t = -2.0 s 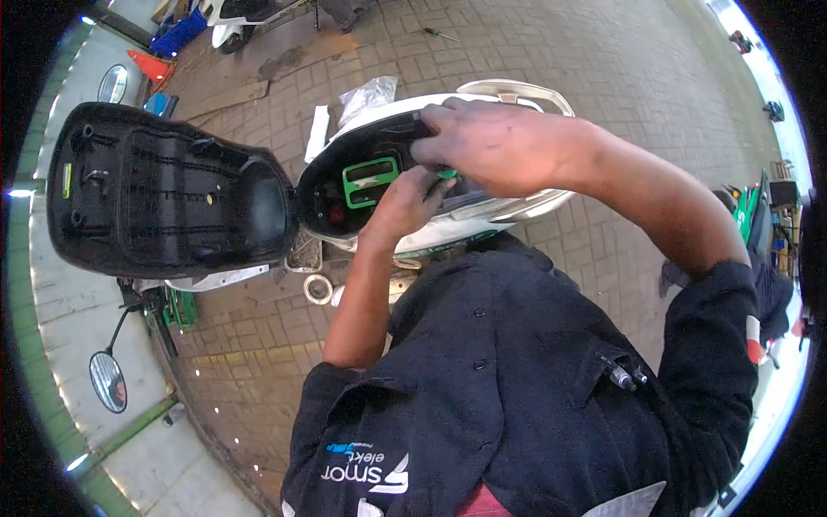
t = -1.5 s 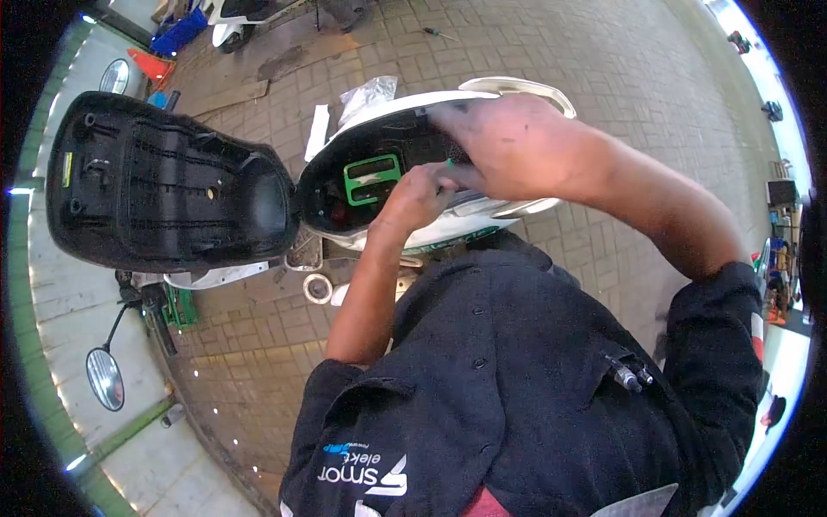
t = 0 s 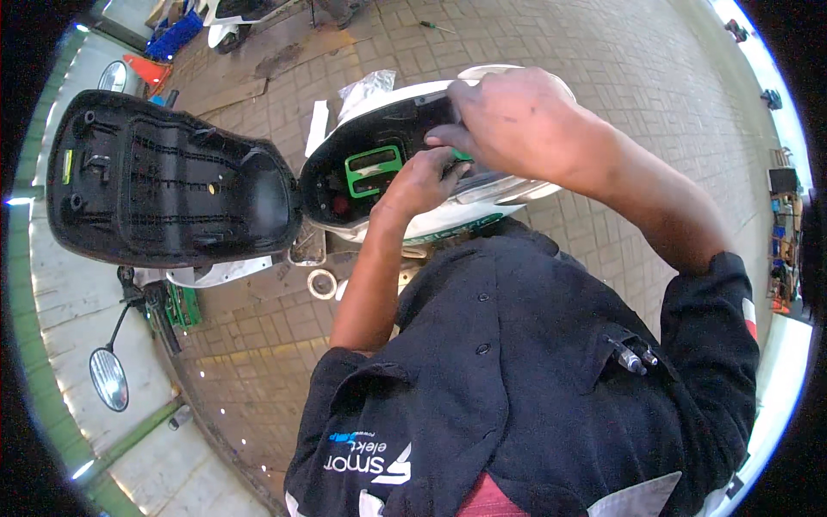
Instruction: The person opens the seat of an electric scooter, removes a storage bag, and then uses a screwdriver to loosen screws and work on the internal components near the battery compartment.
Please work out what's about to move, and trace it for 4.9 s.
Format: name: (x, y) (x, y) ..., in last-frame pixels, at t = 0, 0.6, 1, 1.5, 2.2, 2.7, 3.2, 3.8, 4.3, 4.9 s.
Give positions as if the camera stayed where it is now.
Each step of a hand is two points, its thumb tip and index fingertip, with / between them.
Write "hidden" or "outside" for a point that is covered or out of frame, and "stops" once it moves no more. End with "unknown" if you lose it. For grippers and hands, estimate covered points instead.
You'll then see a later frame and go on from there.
long screwdriver with green and black handle: (461, 155) (485, 142) (539, 163) (518, 160) (517, 170) (514, 181) (564, 138) (496, 62) (501, 64) (503, 79)
left hand: (465, 171)/(466, 163) (430, 187)/(435, 173) (440, 203)/(439, 191) (444, 201)/(447, 197) (441, 199)/(444, 196) (443, 195)/(445, 196) (450, 196)/(442, 193) (449, 193)/(445, 197) (425, 171)/(428, 175) (412, 158)/(414, 161)
right hand: (486, 144)/(481, 120) (505, 131)/(494, 109) (563, 155)/(562, 134) (542, 166)/(546, 143) (539, 187)/(540, 163) (537, 211)/(531, 194) (587, 144)/(589, 132) (512, 61)/(515, 53) (519, 69)/(523, 59) (525, 94)/(524, 78)

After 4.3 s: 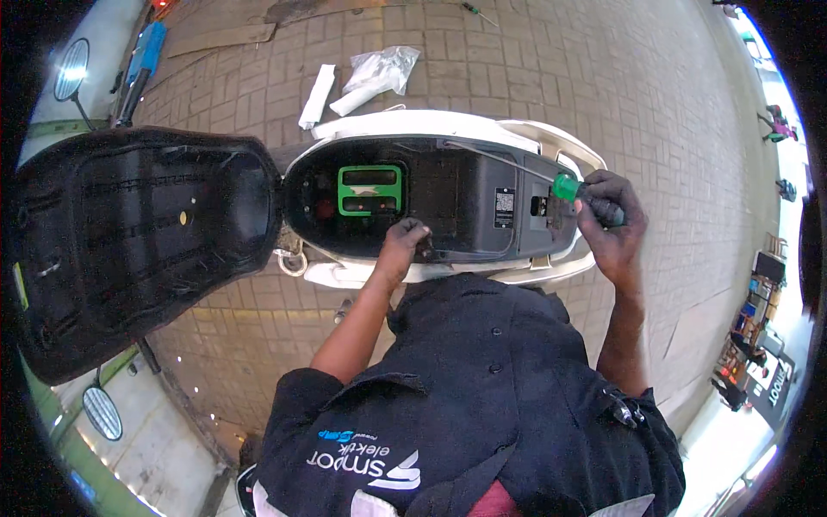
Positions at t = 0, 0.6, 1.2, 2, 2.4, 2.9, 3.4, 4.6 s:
long screwdriver with green and black handle: (562, 186) (555, 206) (551, 220) (557, 222) (544, 215) (462, 84) (487, 91) (467, 97)
left hand: (425, 228)/(427, 230) (414, 208)/(416, 210) (405, 219)/(409, 221) (417, 213)/(419, 212) (409, 217)/(412, 214) (417, 192)/(423, 192) (408, 139)/(418, 130) (468, 116)/(462, 109)
right hand: (579, 206)/(590, 193) (570, 237)/(579, 223) (567, 237)/(580, 230) (568, 246)/(583, 235) (560, 239)/(568, 219) (443, 32)/(483, 35) (470, 90)/(506, 66) (484, 96)/(483, 63)

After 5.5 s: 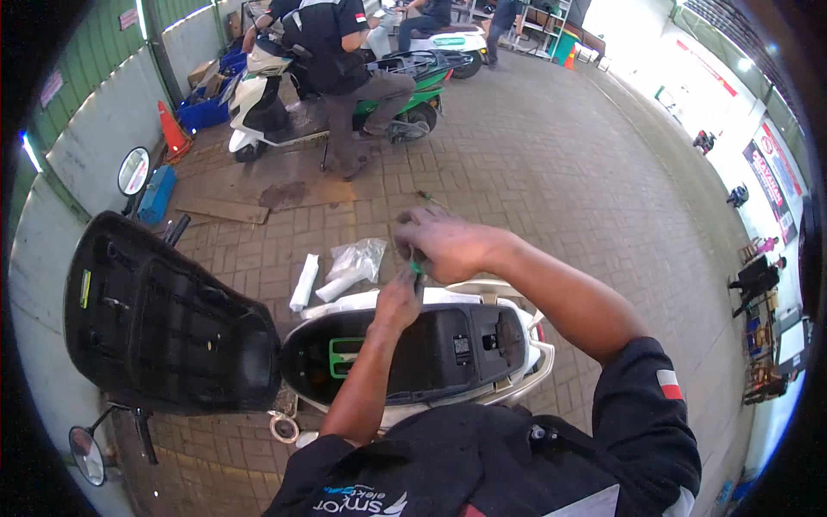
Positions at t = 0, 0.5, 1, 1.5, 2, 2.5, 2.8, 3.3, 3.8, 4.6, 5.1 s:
long screwdriver with green and black handle: (417, 268) (410, 261) (439, 262) (447, 269) (456, 282) hidden hidden hidden hidden (549, 334) (468, 349)
left hand: (421, 279)/(417, 274) (419, 273)/(412, 267) (407, 324)/(405, 314) (413, 319)/(413, 313) (410, 319)/(409, 319) (412, 303)/(413, 306) (404, 307)/(406, 310) (403, 304)/(404, 309) (394, 314)/(391, 310) (402, 303)/(395, 303) (362, 333)/(368, 337)
right hand: (416, 261)/(403, 239) (407, 245)/(416, 226) (442, 250)/(443, 229) (452, 260)/(448, 240) (460, 279)/(459, 263) (461, 294)/(458, 267) (450, 283)/(457, 256) (462, 286)/(467, 273) (472, 296)/(471, 287) (581, 329)/(576, 328) (487, 346)/(485, 342)

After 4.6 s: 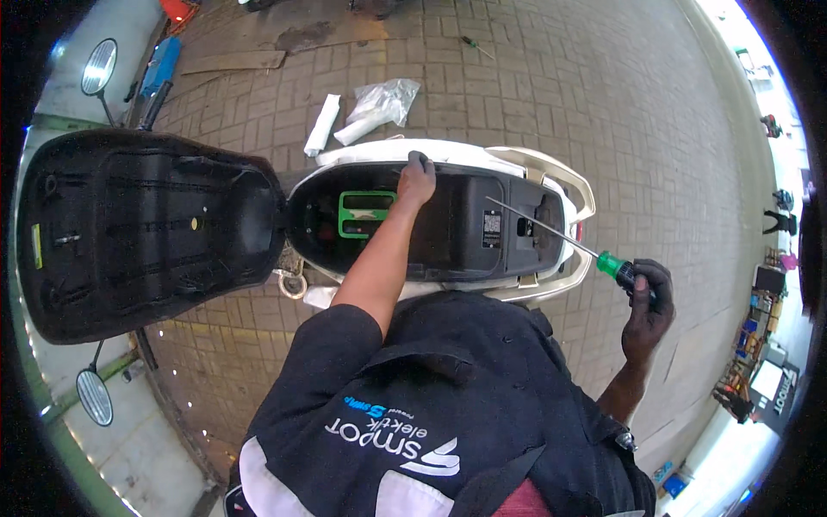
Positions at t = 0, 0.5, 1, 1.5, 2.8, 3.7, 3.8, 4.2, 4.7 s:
long screwdriver with green and black handle: (606, 262) (503, 243) (468, 264) (468, 284) (429, 245) (446, 239) stops
left hand: (429, 159)/(421, 157) (376, 190)/(384, 195) (412, 236)/(414, 243) (419, 241)/(420, 248) (418, 236)/(423, 246) (444, 221)/(445, 233) stops
right hand: (644, 276)/(638, 270) (528, 248)/(526, 239) (484, 276)/(485, 262) (473, 304)/(478, 283) (434, 253)/(447, 243) (450, 258)/(445, 235) (459, 248)/(459, 230) (452, 247)/(459, 231) (448, 246)/(460, 228)

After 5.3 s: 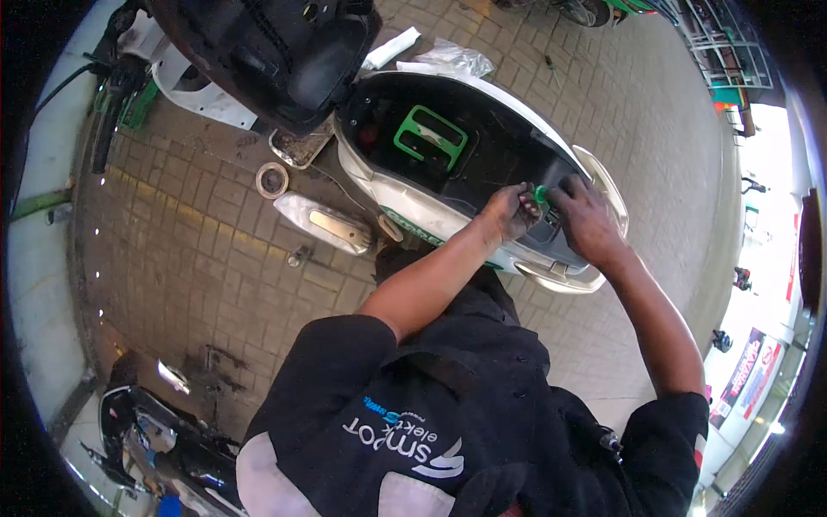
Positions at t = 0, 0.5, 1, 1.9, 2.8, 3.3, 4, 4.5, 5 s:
long screwdriver with green and black handle: (540, 194) (542, 198) (538, 191) (547, 189) (548, 186) (554, 198) (578, 208) (566, 209) (561, 205)
left hand: (524, 183)/(528, 188) (526, 186)/(530, 191) (520, 179)/(522, 187) (518, 179)/(522, 183) (513, 177)/(517, 183) (456, 176)/(455, 177) (471, 170)/(469, 176) (479, 167)/(482, 172) (476, 165)/(480, 168)
right hand: (555, 210)/(565, 189) (572, 210)/(572, 196) (564, 206)/(569, 184) (570, 202)/(576, 180) (563, 194)/(575, 170) (565, 204)/(575, 183) (586, 219)/(593, 212) (574, 220)/(581, 215) (569, 218)/(576, 211)

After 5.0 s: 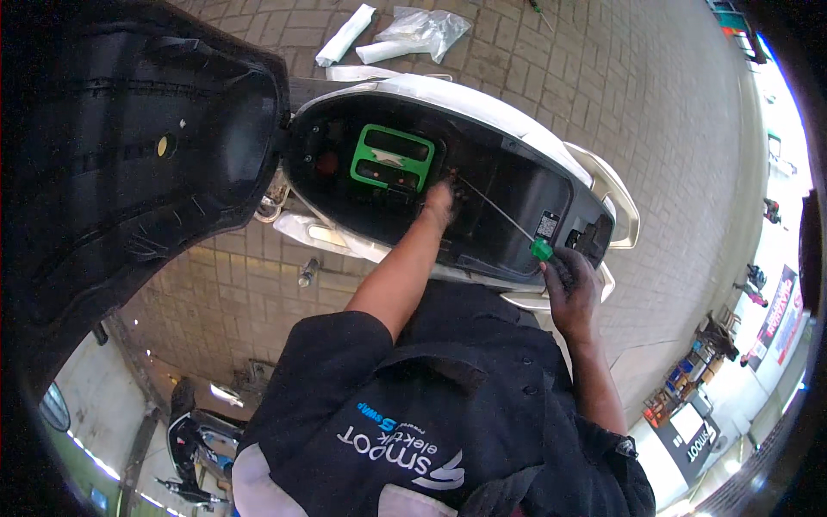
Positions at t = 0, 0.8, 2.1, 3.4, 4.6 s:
long screwdriver with green and black handle: (540, 248) (530, 191) (534, 187) (538, 188) (529, 193)
left hand: (455, 170)/(461, 171) (496, 172)/(502, 189) (511, 168)/(523, 176) (516, 170)/(522, 183) (507, 170)/(515, 180)
right hand: (548, 266)/(559, 253) (537, 192)/(554, 193) (549, 197)/(547, 181) (551, 215)/(555, 190) (552, 236)/(552, 202)

